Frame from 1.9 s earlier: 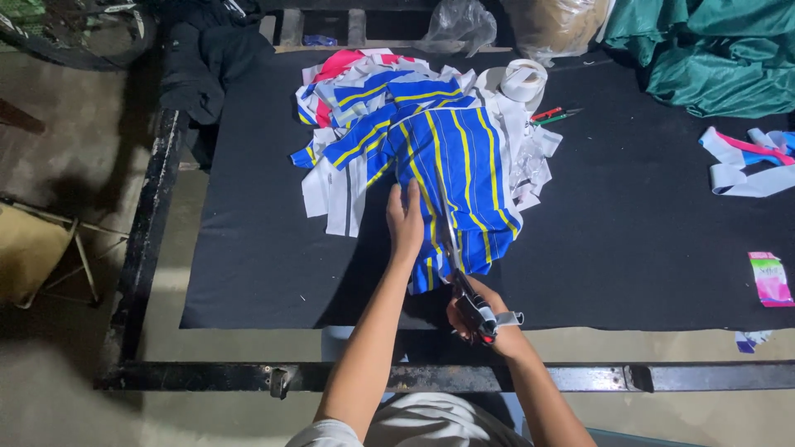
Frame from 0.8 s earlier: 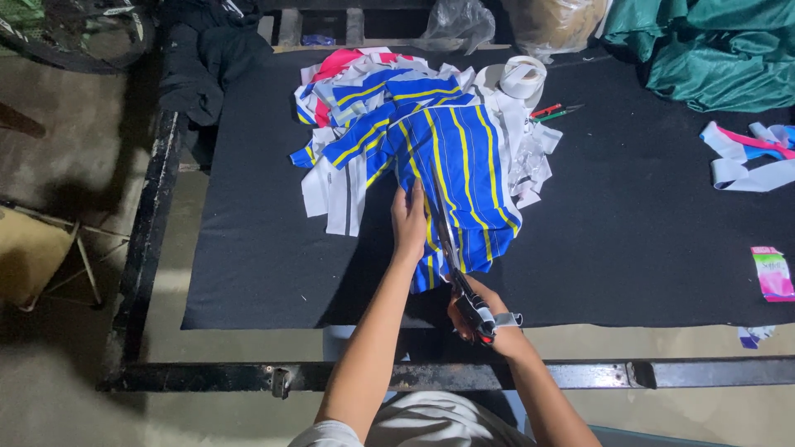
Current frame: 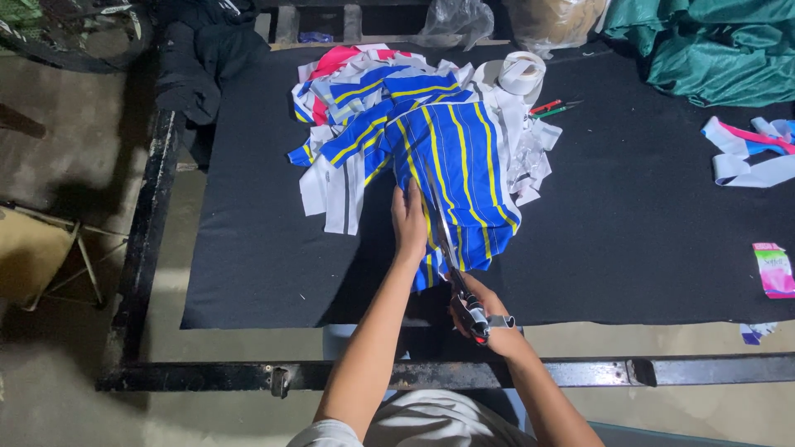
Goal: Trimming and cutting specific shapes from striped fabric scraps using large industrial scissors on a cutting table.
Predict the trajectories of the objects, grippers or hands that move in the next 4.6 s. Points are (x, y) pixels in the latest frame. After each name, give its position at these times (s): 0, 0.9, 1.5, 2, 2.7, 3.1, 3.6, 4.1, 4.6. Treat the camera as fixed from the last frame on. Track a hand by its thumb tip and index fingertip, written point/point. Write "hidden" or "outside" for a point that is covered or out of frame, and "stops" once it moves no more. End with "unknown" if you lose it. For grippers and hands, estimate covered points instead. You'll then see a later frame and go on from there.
large tailor scissors: (455, 271) (453, 270) (451, 270) (452, 270) (452, 270) (451, 270) (453, 269) (451, 270) (456, 252)
left hand: (415, 185)/(415, 178) (411, 185)/(417, 182) (406, 183)/(413, 183) (407, 182)/(412, 182) (405, 184)/(411, 183) (414, 183)/(415, 178) (417, 185)/(412, 173) (410, 183)/(399, 168) (424, 181)/(409, 159)
right hand: (452, 294)/(445, 298) (455, 296)/(443, 290) (451, 298)/(440, 280) (453, 296)/(441, 277) (450, 297)/(440, 274) (454, 301)/(440, 288) (456, 300)/(442, 293) (459, 297)/(446, 299) (454, 273)/(450, 289)

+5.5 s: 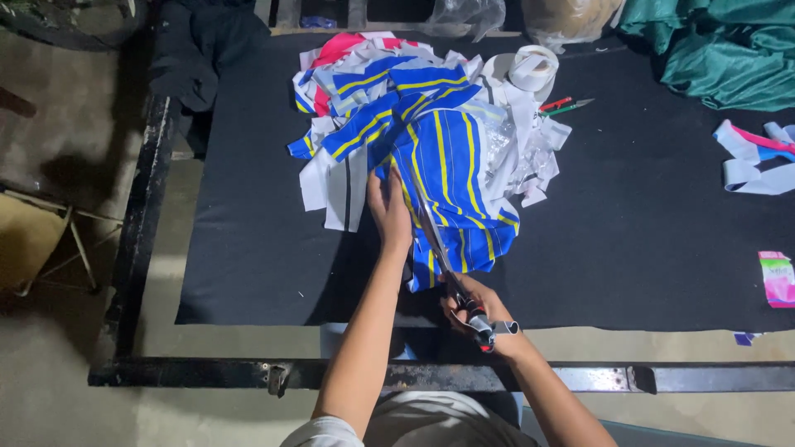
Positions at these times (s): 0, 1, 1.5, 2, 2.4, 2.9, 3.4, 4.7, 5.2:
left hand: (398, 169)/(388, 160) (396, 170)/(378, 177) (401, 177)/(391, 168) (410, 177)/(399, 163) (402, 181)/(398, 168) (404, 180)/(402, 172) (405, 181)/(400, 173) stops
right hand: (444, 310)/(438, 295) (440, 308)/(436, 298) (447, 313)/(442, 309) (462, 312)/(448, 302) (445, 306)/(441, 277) (450, 307)/(437, 288) (445, 305)/(439, 293) (443, 304)/(443, 307) (454, 314)/(443, 305)

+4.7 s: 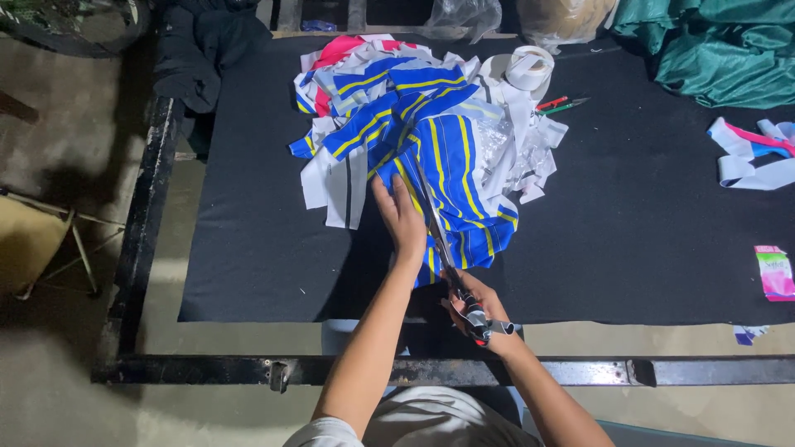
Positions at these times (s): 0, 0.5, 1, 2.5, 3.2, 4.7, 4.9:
large tailor scissors: (448, 266) (448, 268) (451, 268) (453, 266) (453, 265) (592, 234) (588, 235)
left hand: (398, 175)/(399, 169) (400, 174)/(395, 165) (405, 170)/(392, 161) (401, 173)/(396, 161) (400, 173)/(395, 161) (387, 177)/(383, 201) (386, 177)/(381, 199)
right hand: (443, 296)/(443, 300) (454, 306)/(443, 298) (451, 301)/(445, 297) (448, 295)/(438, 281) (449, 297)/(439, 280) (565, 268)/(591, 263) (561, 269)/(597, 255)

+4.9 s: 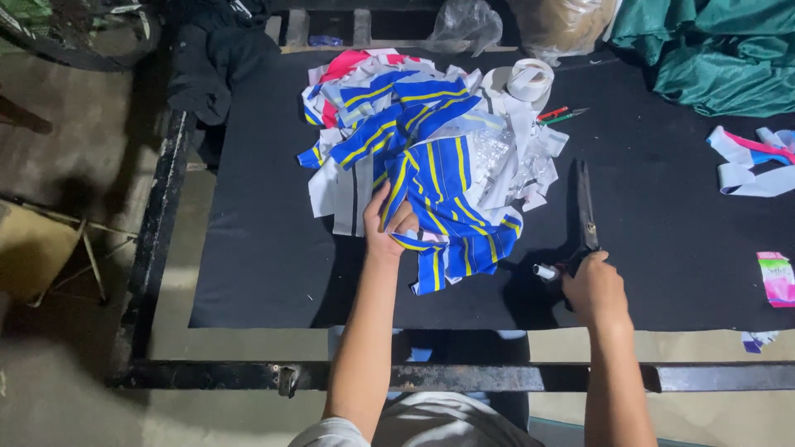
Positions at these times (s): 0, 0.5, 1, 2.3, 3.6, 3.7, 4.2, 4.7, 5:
large tailor scissors: (589, 240) (587, 239) (587, 239) (587, 239) (565, 212) (563, 204) (560, 210) stops
blue fabric piece with yellow stripes: (447, 211) (445, 209) (508, 240) (475, 214) stops
left hand: (392, 185)/(387, 206) (401, 188)/(393, 198) (415, 215)/(404, 166) (434, 184)/(414, 176) (434, 178)/(420, 185) (433, 177)/(420, 183) (437, 174)/(424, 174) (436, 175)/(433, 187) (438, 176)/(436, 195)
right hand: (565, 275)/(600, 261) (484, 257)/(499, 240) (585, 250)/(582, 247) (490, 211)/(506, 187) (558, 207)/(576, 207) (555, 199)/(573, 195) (552, 253)/(566, 249) (549, 244)/(565, 240) (562, 229)/(554, 231)

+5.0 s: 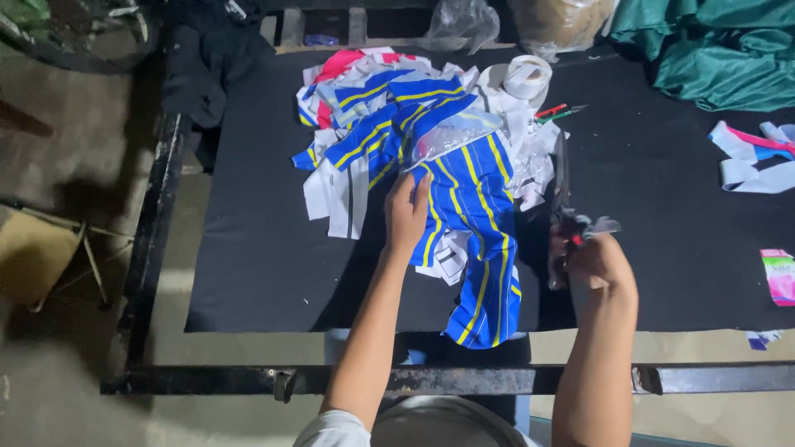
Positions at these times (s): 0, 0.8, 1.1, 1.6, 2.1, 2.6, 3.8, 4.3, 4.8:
large tailor scissors: (562, 211) (490, 311) (479, 306) (461, 280) (447, 261) (449, 254) (452, 262) (446, 266) (445, 266)
blue fabric piece with yellow stripes: (476, 214) (468, 217) (469, 216) (473, 224) (470, 227) (473, 233) (469, 233) stops
left hand: (434, 175)/(432, 195) (404, 168)/(394, 161) (415, 171)/(402, 156) (417, 174)/(406, 159) (424, 173)/(404, 152) (429, 174)/(421, 165) (402, 170)/(405, 171) (405, 172)/(407, 170) (403, 164)/(409, 169)
right hand: (563, 228)/(554, 230) (517, 344)/(494, 342) (500, 352)/(488, 358) (485, 325)/(473, 335) (467, 313)/(449, 298) (460, 315)/(451, 267) (454, 314)/(450, 294) (467, 308)/(448, 290) (458, 304)/(451, 296)

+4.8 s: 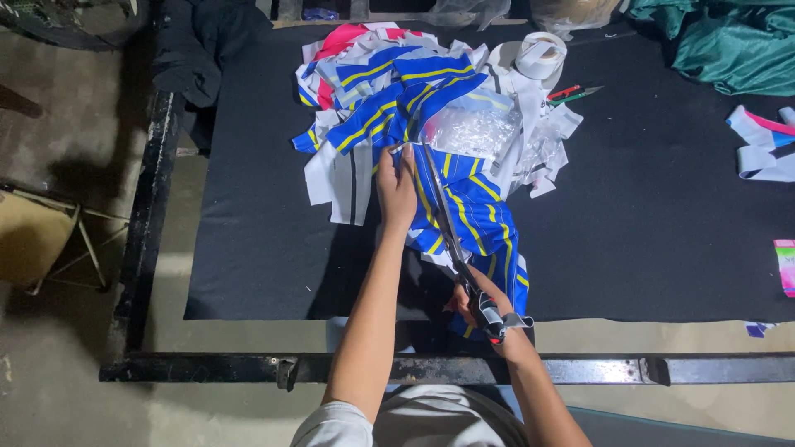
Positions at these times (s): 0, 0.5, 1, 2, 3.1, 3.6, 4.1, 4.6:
left hand: (410, 147)/(416, 152) (406, 150)/(416, 151) (406, 151)/(402, 147) (400, 144)/(390, 146) (422, 153)/(423, 147) (424, 154)/(425, 149) (422, 155)/(414, 149) (422, 151)/(411, 147)
right hand: (464, 292)/(457, 284) (470, 302)/(451, 271) (464, 291)/(454, 267) (465, 295)/(455, 268) (459, 288)/(453, 263) (462, 288)/(453, 268) (467, 286)/(456, 267) (469, 290)/(458, 264)

